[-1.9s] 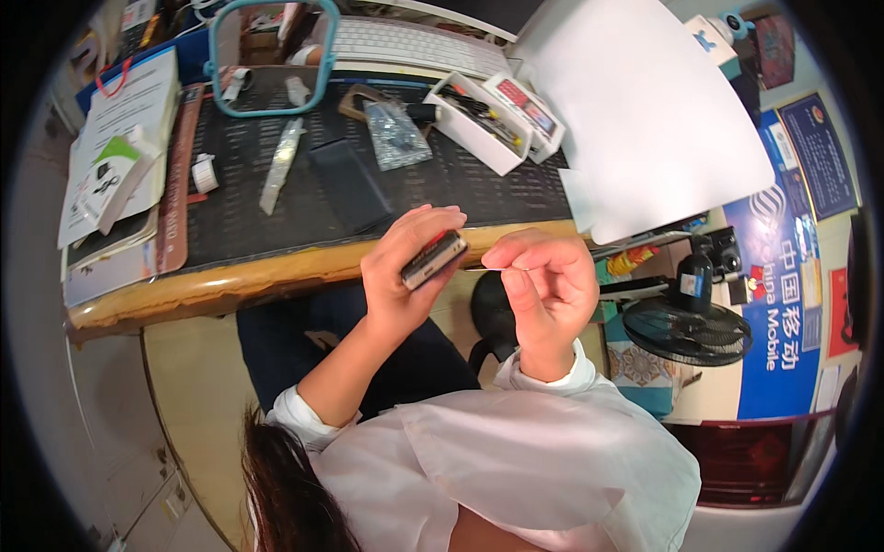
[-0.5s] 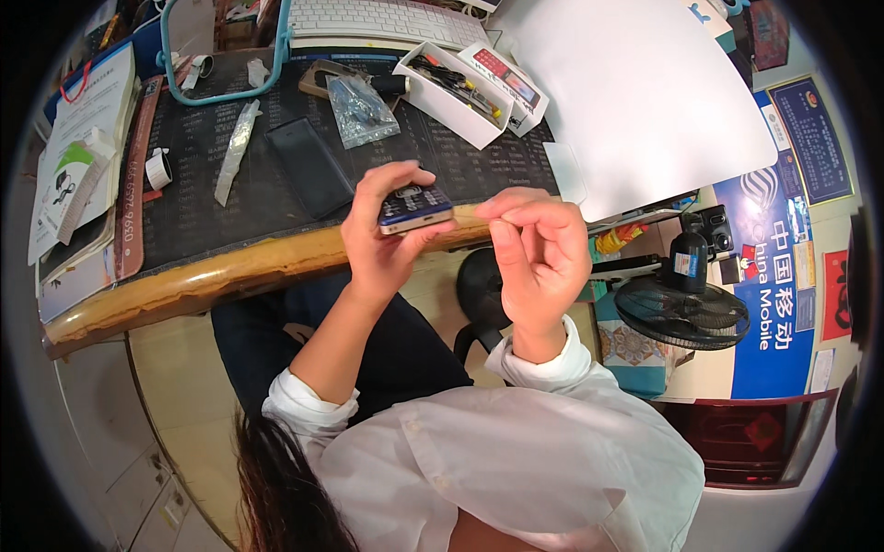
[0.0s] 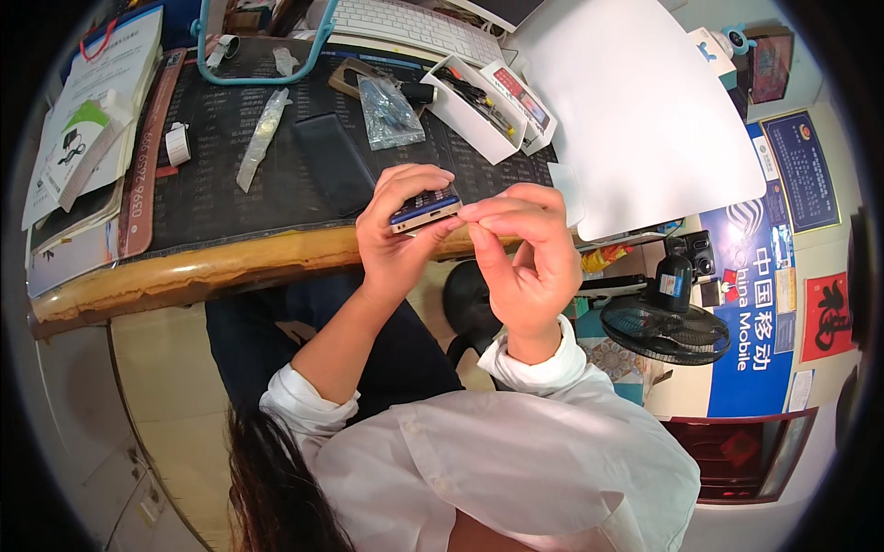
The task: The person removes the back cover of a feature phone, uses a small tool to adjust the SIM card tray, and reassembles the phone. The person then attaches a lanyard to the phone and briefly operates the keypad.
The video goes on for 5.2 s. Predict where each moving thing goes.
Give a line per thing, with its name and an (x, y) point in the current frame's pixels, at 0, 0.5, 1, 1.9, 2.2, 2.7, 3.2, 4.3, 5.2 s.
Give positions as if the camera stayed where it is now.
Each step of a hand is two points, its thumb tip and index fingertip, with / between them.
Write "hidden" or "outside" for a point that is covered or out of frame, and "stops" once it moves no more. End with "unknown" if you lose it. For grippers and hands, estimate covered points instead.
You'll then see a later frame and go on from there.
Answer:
right hand: (465, 227)/(484, 223) (457, 217)/(472, 211) (444, 200)/(458, 191) (430, 214)/(431, 201) (443, 209)/(435, 195) (456, 190)/(458, 180) (447, 201)/(443, 187) (461, 195)/(463, 187) (468, 211)/(485, 202)

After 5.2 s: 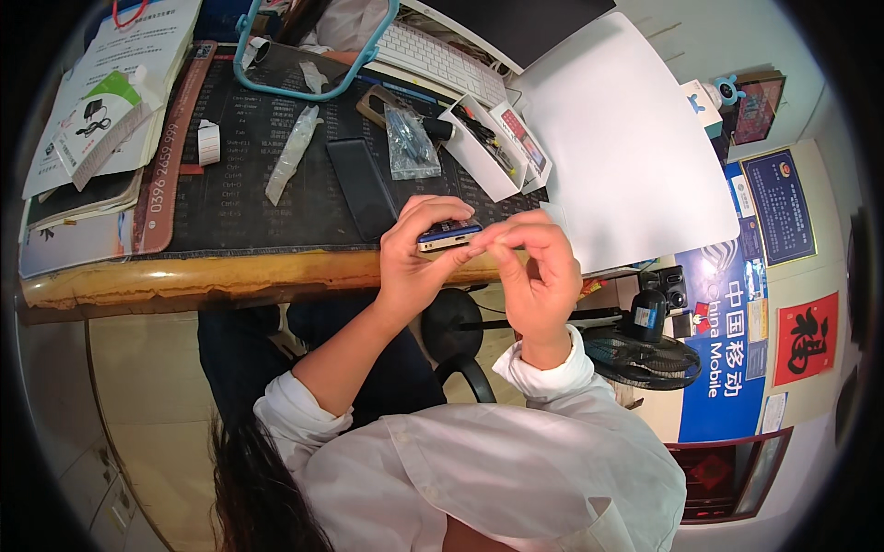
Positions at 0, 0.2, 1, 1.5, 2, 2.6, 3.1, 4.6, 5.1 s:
blue feature phone: (449, 236) (460, 244) (297, 225) (299, 213) stops
thin metal pin tool: hidden (502, 234) (426, 185) hidden hidden (427, 182) hidden hidden hidden
left hand: (482, 251)/(465, 218) (486, 262)/(473, 227) (328, 226)/(315, 194) (88, 189)/(87, 150) (154, 422)/(139, 409) (228, 491)/(215, 477) (244, 507)/(232, 496) unknown
right hand: (492, 247)/(507, 241) (527, 219)/(529, 213) (431, 194)/(440, 183) (447, 190)/(448, 182) (451, 189)/(453, 180) (470, 172)/(459, 174) (489, 229)/(485, 233) (533, 180)/(525, 179) (539, 278)/(537, 278)

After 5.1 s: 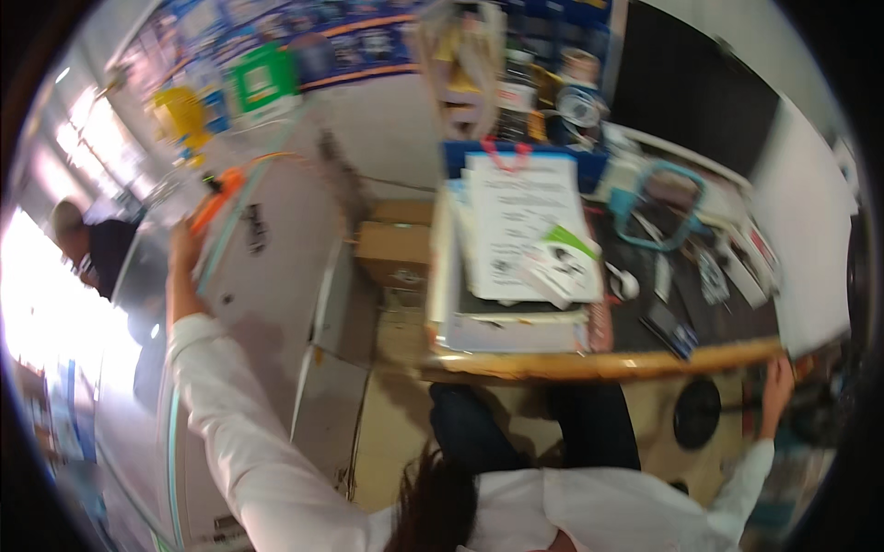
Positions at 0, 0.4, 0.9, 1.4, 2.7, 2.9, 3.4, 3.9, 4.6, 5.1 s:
orange power strip: (215, 201) (351, 197) (518, 194) (509, 197) (540, 200) stops
black charger with cable: (211, 182) (344, 172) (491, 181) hidden (744, 338) (747, 356) (744, 344) (750, 348) (695, 401) (654, 399)
left hand: (208, 223)/(189, 213) (326, 212)/(332, 217) (545, 228)/(532, 212) (574, 235)/(565, 204) (528, 469)/(526, 464) (531, 454)/(529, 449) (559, 412)/(556, 407) (670, 411)/(679, 414) (639, 400)/(666, 396) (658, 416)/(654, 410)
right hand: (776, 363)/(774, 363) (753, 340)/(751, 344) (669, 266)/(669, 266) (513, 180)/(501, 174) (762, 328)/(754, 322) (764, 341)/(755, 336) (761, 331)/(752, 326) (778, 361)/(769, 340) (713, 407)/(706, 391) (689, 417)/(691, 386)

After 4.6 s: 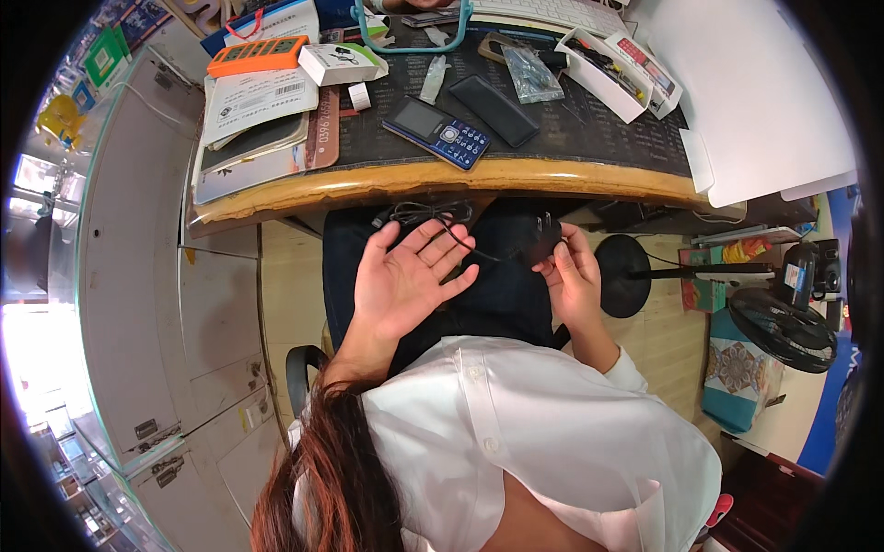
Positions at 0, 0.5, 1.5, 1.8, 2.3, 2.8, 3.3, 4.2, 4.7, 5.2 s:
blue feature phone: (435, 132) (435, 132) (425, 141) (412, 152) (379, 188) (372, 191) (361, 191) (373, 196) (363, 199) (366, 201)
black charger with cable: (543, 240) (447, 231) (471, 205) (454, 200) (450, 294) stops
left hand: (394, 225)/(441, 219) (460, 252)/(457, 244) (408, 180)/(409, 161) (406, 174)/(416, 150) (354, 165)/(381, 149) (349, 169)/(373, 151) (352, 178)/(364, 144) (358, 182)/(376, 151) (345, 185)/(362, 152) (351, 188)/(366, 156)
right hand: (559, 244)/(547, 224) (495, 252)/(493, 208) (460, 167)/(465, 163) (454, 189)/(457, 182) (436, 223)/(429, 265) (430, 226)/(429, 266) (426, 233)/(426, 268) (438, 241)/(432, 279) (434, 240)/(427, 278) (429, 242)/(427, 281)

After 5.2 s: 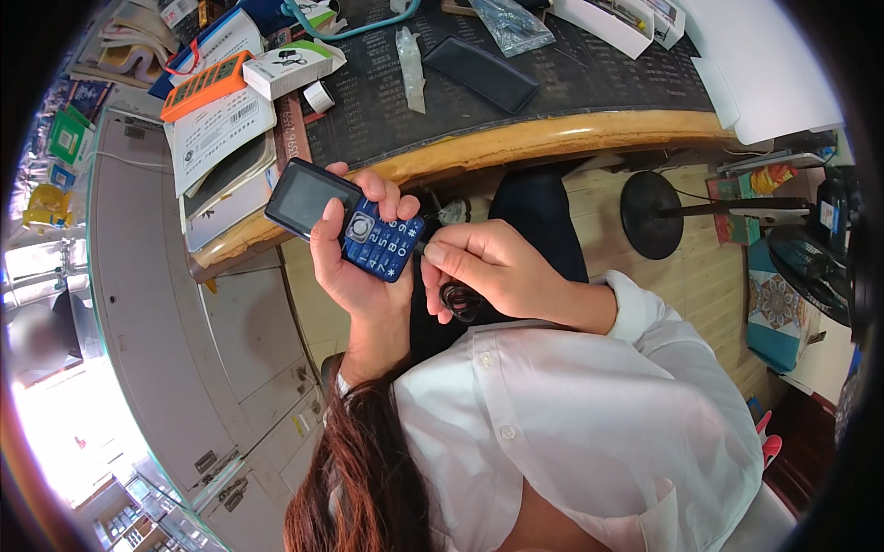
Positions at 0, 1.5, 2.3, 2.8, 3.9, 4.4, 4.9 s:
blue feature phone: (347, 219) (282, 240) (251, 176) (240, 182) (236, 177) (229, 198) (237, 193)
black charger with cable: (463, 299) (407, 300) (247, 32) (246, 48) (219, 63) stops
left hand: (327, 210)/(336, 168) (253, 233)/(270, 181) (232, 174)/(239, 147) (221, 182)/(231, 155) (217, 179)/(230, 154) (210, 207)/(219, 160) (208, 207)/(223, 156)
right hand: (427, 251)/(435, 292) (410, 317)/(396, 301) (259, 17)/(235, 26) (252, 35)/(242, 38) (244, 45)/(213, 35) (246, 166)/(219, 151) (254, 167)/(242, 163)

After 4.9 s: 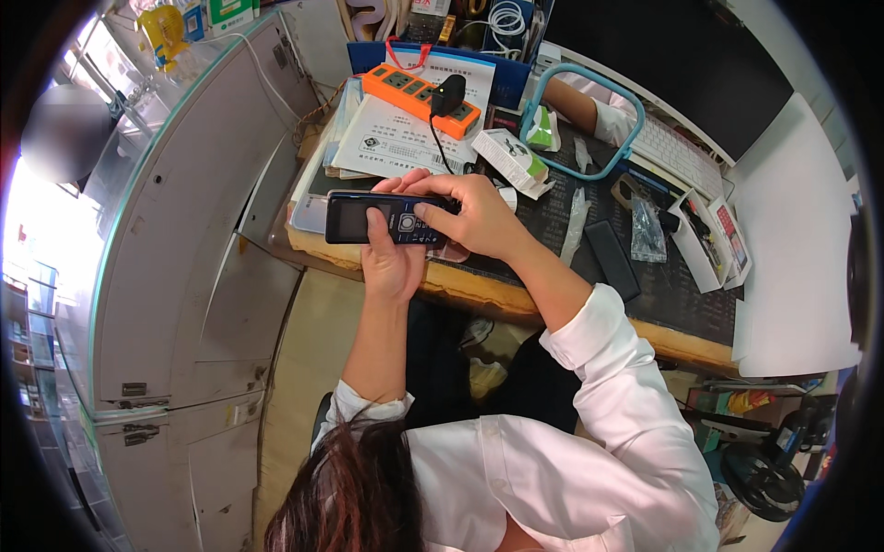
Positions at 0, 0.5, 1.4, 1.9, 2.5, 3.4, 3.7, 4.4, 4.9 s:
blue feature phone: (389, 219) (387, 218) (387, 217) (385, 217) (385, 218) (388, 214) (380, 122) (398, 128) (401, 131)
right hand: (421, 213)/(407, 197) (416, 213)/(406, 200) (418, 212)/(407, 199) (418, 211)/(406, 196) (415, 215)/(404, 199) (414, 216)/(408, 192) (415, 211)/(434, 128) (425, 198)/(438, 144) (439, 188)/(443, 151)

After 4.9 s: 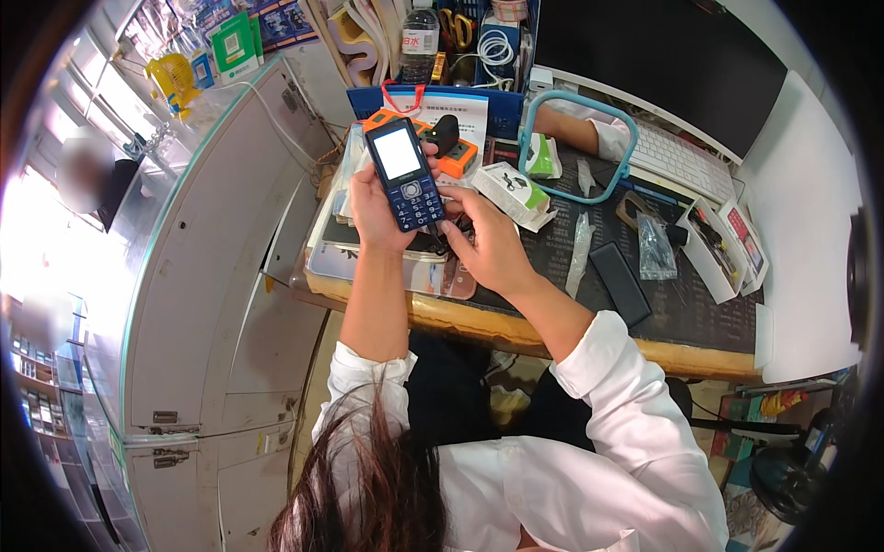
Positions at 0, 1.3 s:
blue feature phone: (403, 175) (372, 179)
left hand: (369, 165)/(408, 135) (347, 167)/(386, 141)
right hand: (443, 228)/(443, 192) (402, 337)/(412, 330)

